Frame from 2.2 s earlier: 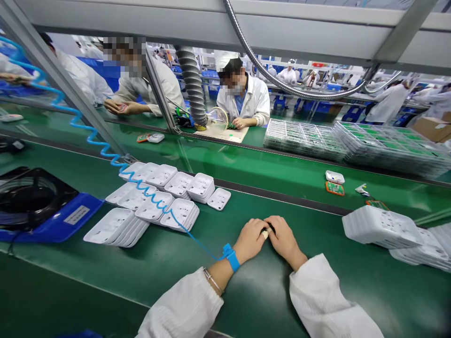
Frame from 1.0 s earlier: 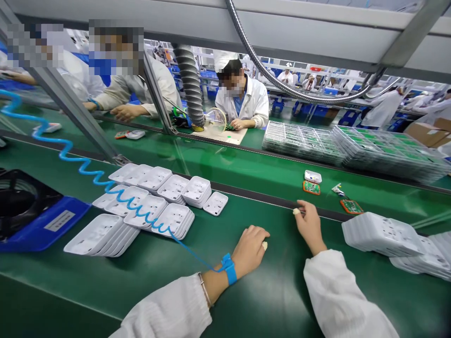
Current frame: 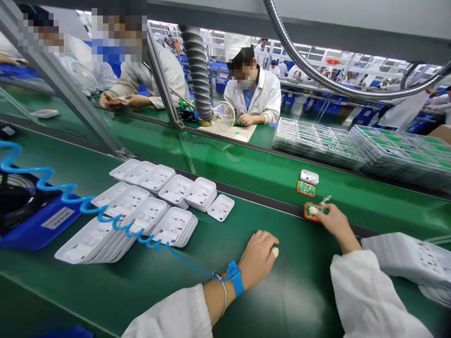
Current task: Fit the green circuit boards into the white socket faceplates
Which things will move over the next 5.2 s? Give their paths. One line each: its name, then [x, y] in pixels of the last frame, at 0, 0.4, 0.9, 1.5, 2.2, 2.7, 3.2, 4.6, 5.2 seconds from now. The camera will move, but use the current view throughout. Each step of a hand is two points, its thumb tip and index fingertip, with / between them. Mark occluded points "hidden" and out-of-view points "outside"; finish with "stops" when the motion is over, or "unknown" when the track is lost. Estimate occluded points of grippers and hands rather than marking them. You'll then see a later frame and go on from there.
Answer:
green circuit board with orange rim: [312, 212] [265, 278] [264, 286] [262, 281] [262, 279] [262, 279] [262, 279] [271, 297] [281, 289]
white socket faceplate: [221, 207] [221, 207] [221, 207] [221, 207] [221, 207] [221, 207] [221, 207] [257, 241] [265, 251]
left hand: [271, 249]/[278, 246] [264, 241]/[271, 241] [260, 243]/[265, 241] [270, 246]/[268, 245] [267, 252]/[270, 248] [266, 253]/[269, 251] [263, 253]/[267, 257] [245, 236]/[250, 229] [259, 245]/[266, 239]
right hand: [311, 211]/[320, 210] [287, 242]/[284, 235] [279, 238]/[273, 235] [262, 221]/[262, 220] [283, 250]/[277, 250] [281, 251]/[276, 253] [278, 252]/[273, 257] [272, 251]/[266, 244] [271, 247]/[271, 239]

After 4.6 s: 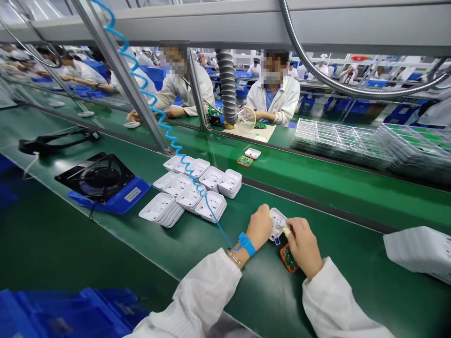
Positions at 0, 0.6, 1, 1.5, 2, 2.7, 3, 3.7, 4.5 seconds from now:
green circuit board with orange rim: [290, 258] [300, 253] [304, 245] [309, 235] [308, 234] [311, 240] [315, 240] [309, 248] [303, 256]
white socket faceplate: [277, 224] [285, 231] [280, 227] [284, 230] stops
left hand: [267, 218]/[271, 213] [279, 224]/[285, 220] [275, 219]/[280, 216] [279, 220]/[283, 218] [279, 220]/[283, 216] [279, 222]/[284, 217] [279, 220]/[283, 217] stops
right hand: [290, 229]/[285, 224] [290, 227]/[289, 221] [285, 229]/[283, 227] [286, 229]/[284, 232] [286, 229]/[284, 231] [284, 230]/[283, 235] [284, 231]/[284, 233] [286, 233]/[292, 236] [286, 236]/[286, 228]

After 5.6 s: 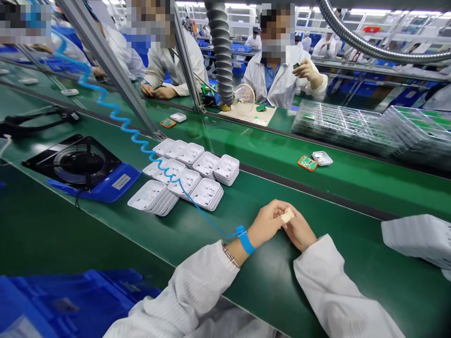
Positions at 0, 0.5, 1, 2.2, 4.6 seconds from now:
left hand: [294, 215]/[290, 214] [295, 230]/[305, 213] [298, 234]/[303, 210] [289, 223]/[297, 222] [323, 262]/[315, 262]
right hand: [284, 209]/[276, 206] [298, 205]/[279, 205] [298, 203]/[282, 204] [290, 207]/[282, 207] [306, 176]/[303, 177]

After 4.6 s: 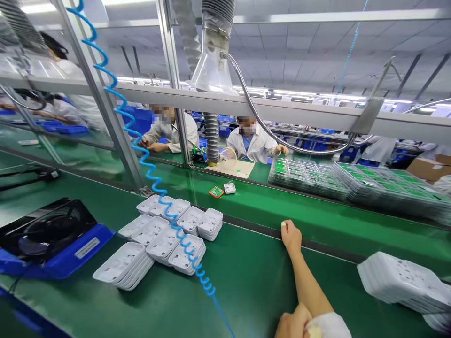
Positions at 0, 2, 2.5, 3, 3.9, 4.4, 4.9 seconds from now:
right hand: [285, 223]/[283, 225] [289, 226]/[288, 225] [286, 227]/[285, 225] [285, 227]/[284, 225] [280, 235]/[277, 234] stops

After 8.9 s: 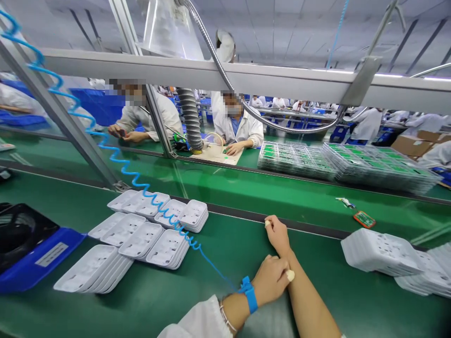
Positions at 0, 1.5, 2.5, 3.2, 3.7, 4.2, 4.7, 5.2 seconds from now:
green circuit board with orange rim: [364, 220] [364, 220] [364, 220] [277, 201] [247, 262] [278, 278] [287, 285] [278, 293]
left hand: [289, 274]/[284, 278] [289, 274]/[284, 277] [288, 273]/[287, 277] [281, 261]/[283, 261] [259, 240]/[263, 240] [276, 252]/[274, 252] [277, 261]/[277, 260] [281, 263]/[279, 259]
right hand: [269, 222]/[266, 222] [269, 222]/[266, 223] [300, 213]/[299, 210] [295, 209]/[301, 213] [276, 235]/[272, 231] [270, 235]/[270, 233] stops

